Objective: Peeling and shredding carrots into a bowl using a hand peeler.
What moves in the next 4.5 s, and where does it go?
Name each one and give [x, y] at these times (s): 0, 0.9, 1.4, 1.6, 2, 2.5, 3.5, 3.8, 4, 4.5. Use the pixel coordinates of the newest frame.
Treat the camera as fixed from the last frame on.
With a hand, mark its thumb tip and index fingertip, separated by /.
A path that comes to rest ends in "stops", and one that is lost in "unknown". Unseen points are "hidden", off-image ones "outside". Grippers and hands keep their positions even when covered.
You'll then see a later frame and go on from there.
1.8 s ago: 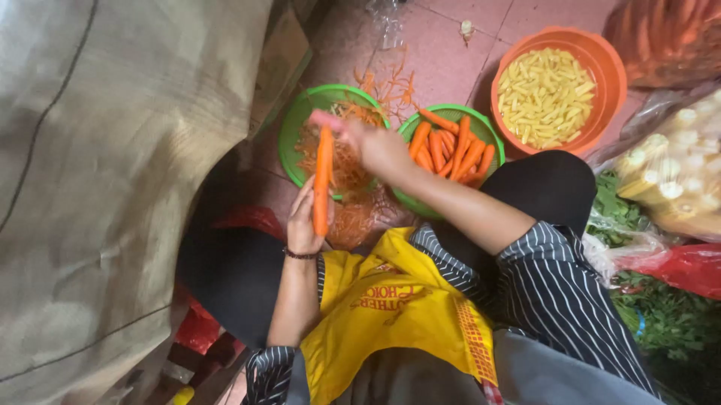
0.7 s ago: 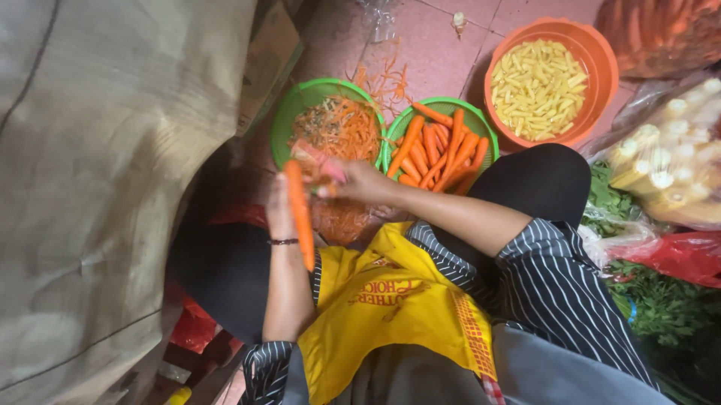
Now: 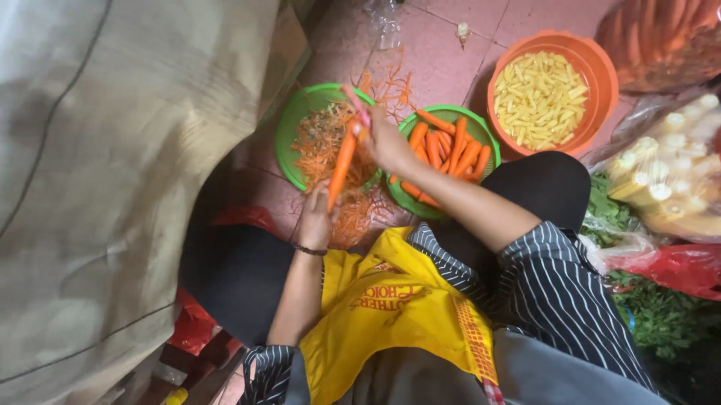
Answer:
pink hand peeler: [357, 106] [355, 100] [358, 88] [351, 113] [335, 120] [355, 99] [322, 177] [354, 105] [329, 163] [331, 121]
thick orange carrot: [342, 164] [334, 152] [348, 161] [341, 168] [329, 161] [331, 163] [321, 162] [332, 166] [328, 163] [327, 169]
left hand: [324, 188]/[335, 181] [316, 188]/[327, 177] [328, 191]/[343, 188] [338, 194]/[332, 174] [329, 188]/[325, 169] [326, 189]/[326, 170] [311, 184]/[325, 179] [317, 185]/[326, 172] [313, 184]/[324, 172] [316, 187]/[333, 177]
right hand: [356, 128]/[366, 115] [376, 116]/[376, 107] [364, 105]/[360, 110] [345, 134]/[350, 128] [362, 136]/[360, 130] [365, 123]/[370, 119] [345, 179]/[348, 170] [366, 129]/[369, 125] [353, 175]/[348, 164] [353, 136]/[362, 136]

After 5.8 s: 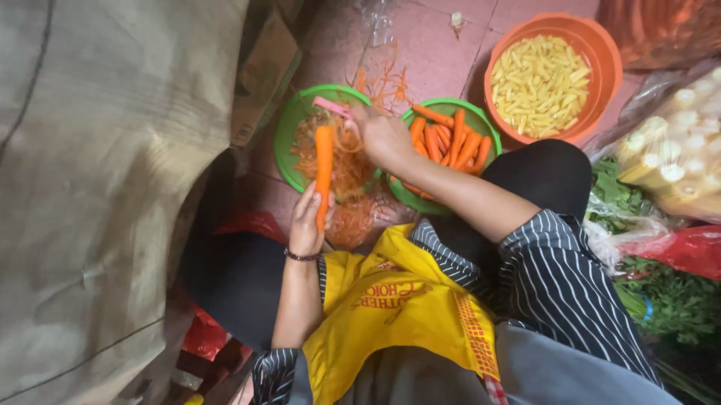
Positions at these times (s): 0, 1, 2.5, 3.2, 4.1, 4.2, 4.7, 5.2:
pink hand peeler: [332, 108] [357, 134] [335, 109] [404, 88] [391, 136] [395, 141] [413, 141] [399, 146]
thick orange carrot: [323, 175] [311, 179] [324, 181] [409, 150] hidden hidden hidden hidden
left hand: [318, 194]/[328, 178] [305, 190]/[319, 179] [314, 192]/[328, 182] [342, 201]/[344, 184] [337, 197]/[328, 181] stops
right hand: [348, 123]/[356, 114] [370, 139]/[372, 136] [348, 122]/[355, 116] [403, 121]/[400, 109] [395, 151]/[404, 146] [402, 149]/[407, 145] [413, 153]/[415, 150] [405, 158]/[407, 150]

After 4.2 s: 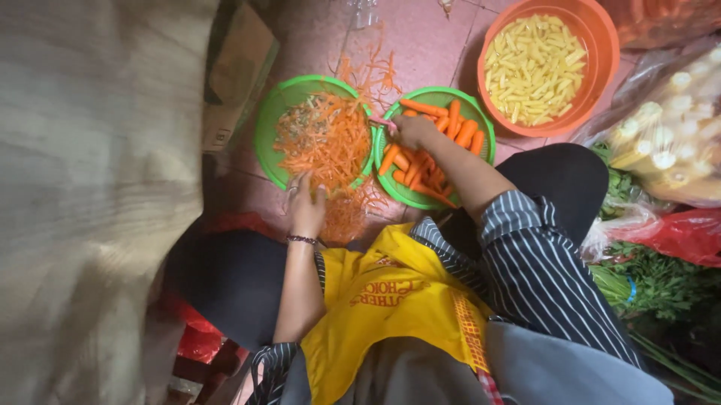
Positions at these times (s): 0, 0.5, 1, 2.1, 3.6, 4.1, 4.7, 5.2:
pink hand peeler: [381, 121] [400, 119] [385, 124] [410, 100] [404, 128] [421, 72] [349, 126] [321, 152]
slender tapered carrot: hidden hidden hidden hidden hidden [438, 115] [351, 171] [306, 179]
dull unpeeled carrot: hidden hidden hidden hidden hidden [423, 126] [423, 137] [423, 149]
left hand: [321, 187]/[312, 170] [324, 189]/[314, 172] [324, 191]/[312, 174] [306, 183]/[305, 168] [316, 191]/[307, 170] [318, 189]/[310, 169] [343, 186]/[328, 165] [307, 186]/[308, 170]
right hand: [388, 130]/[394, 125] [400, 133]/[403, 128] [392, 137]/[394, 129] [422, 107]/[423, 109] [414, 140]/[413, 131] [424, 102]/[432, 88] [347, 159]/[360, 137] [341, 175]/[344, 164]

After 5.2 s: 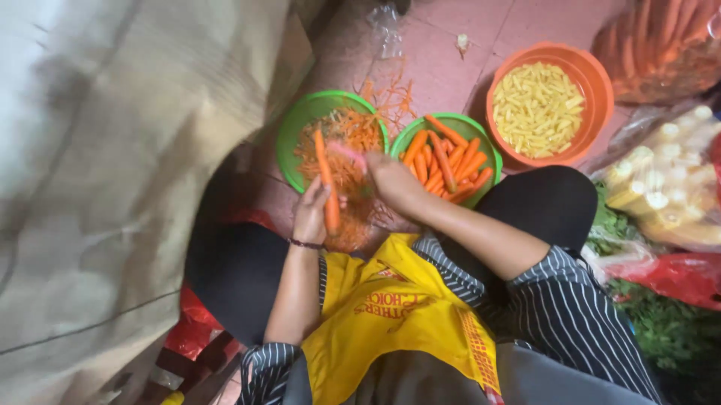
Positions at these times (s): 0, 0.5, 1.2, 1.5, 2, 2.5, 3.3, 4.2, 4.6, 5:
pink hand peeler: [348, 154] [328, 183] [339, 146] [357, 114] [337, 145] [321, 189] [328, 175] [321, 192] stops
left hand: [328, 188]/[330, 174] [328, 191]/[322, 167] [318, 194]/[321, 174] [326, 200]/[329, 179] [316, 196]/[313, 176] [316, 196]/[318, 180] [317, 196]/[318, 179] [310, 196]/[313, 175] [309, 195]/[314, 175] [308, 192]/[311, 169]
right hand: [364, 176]/[367, 168] [354, 182]/[355, 180] [365, 161]/[365, 158] [373, 132]/[378, 130] [360, 159]/[363, 155] [339, 191]/[343, 186] [347, 173]/[356, 172] [335, 197]/[343, 190] [343, 177]/[349, 174] [339, 184]/[344, 176]

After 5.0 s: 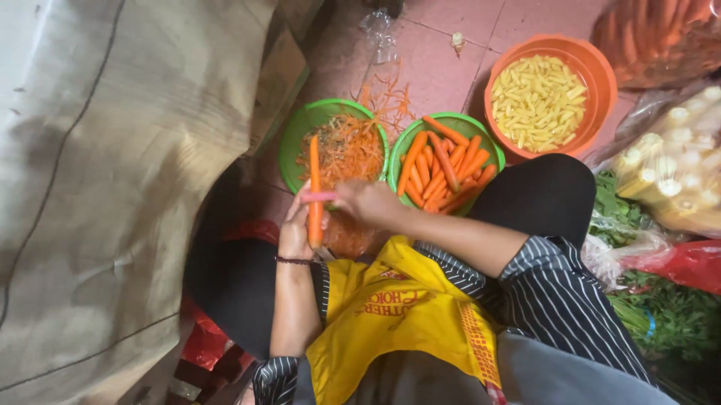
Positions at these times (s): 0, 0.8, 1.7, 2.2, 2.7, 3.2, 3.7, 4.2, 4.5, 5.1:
pink hand peeler: [321, 197] [349, 201] [334, 153] [328, 200] [329, 209] [354, 156] [352, 162] [334, 206] [346, 157] [324, 226]
slender tapered carrot: [315, 190] [323, 214] [328, 183] [332, 180] [332, 186] [342, 197] [336, 203] [327, 200] [340, 204] [322, 205]
left hand: [309, 202]/[311, 179] [295, 196]/[283, 195] [328, 199]/[332, 189] [328, 199]/[338, 197] [327, 219]/[334, 210] [334, 229]/[337, 213] [338, 232]/[336, 214] [327, 229]/[330, 214] [331, 235]/[333, 220] [317, 228]/[320, 208]
right hand: [338, 193]/[343, 184] [359, 217]/[359, 210] [344, 175]/[351, 164] [349, 203]/[353, 197] [355, 216]/[354, 211] [369, 183]/[369, 171] [367, 173]/[371, 169] [356, 204]/[359, 201] [361, 179]/[362, 175] [343, 219]/[351, 218]

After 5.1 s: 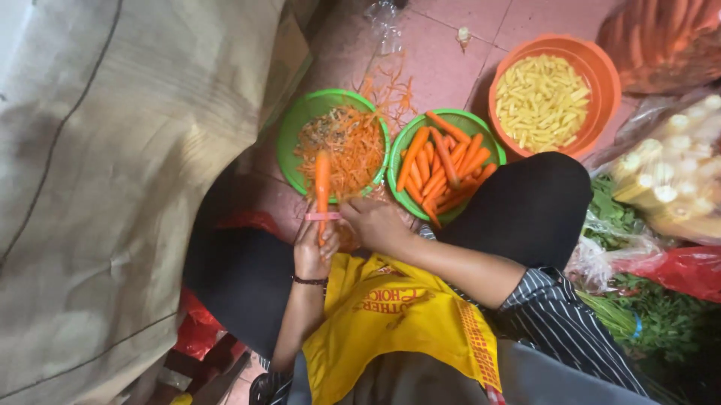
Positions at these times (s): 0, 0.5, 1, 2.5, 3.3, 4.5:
pink hand peeler: [323, 216] [366, 127] [356, 130] [320, 213] [327, 192] [355, 134]
slender tapered carrot: [322, 195] [343, 193] [345, 194] [322, 199] [320, 192] [329, 192]
left hand: [316, 217]/[320, 197] [326, 222]/[336, 202] [325, 224]/[336, 208] [314, 217]/[325, 211] [312, 211]/[319, 197] [326, 214]/[329, 199]
right hand: [344, 210]/[351, 209] [372, 148]/[376, 146] [363, 148]/[366, 140] [346, 216]/[343, 209] [352, 187]/[358, 187] [364, 149]/[373, 150]

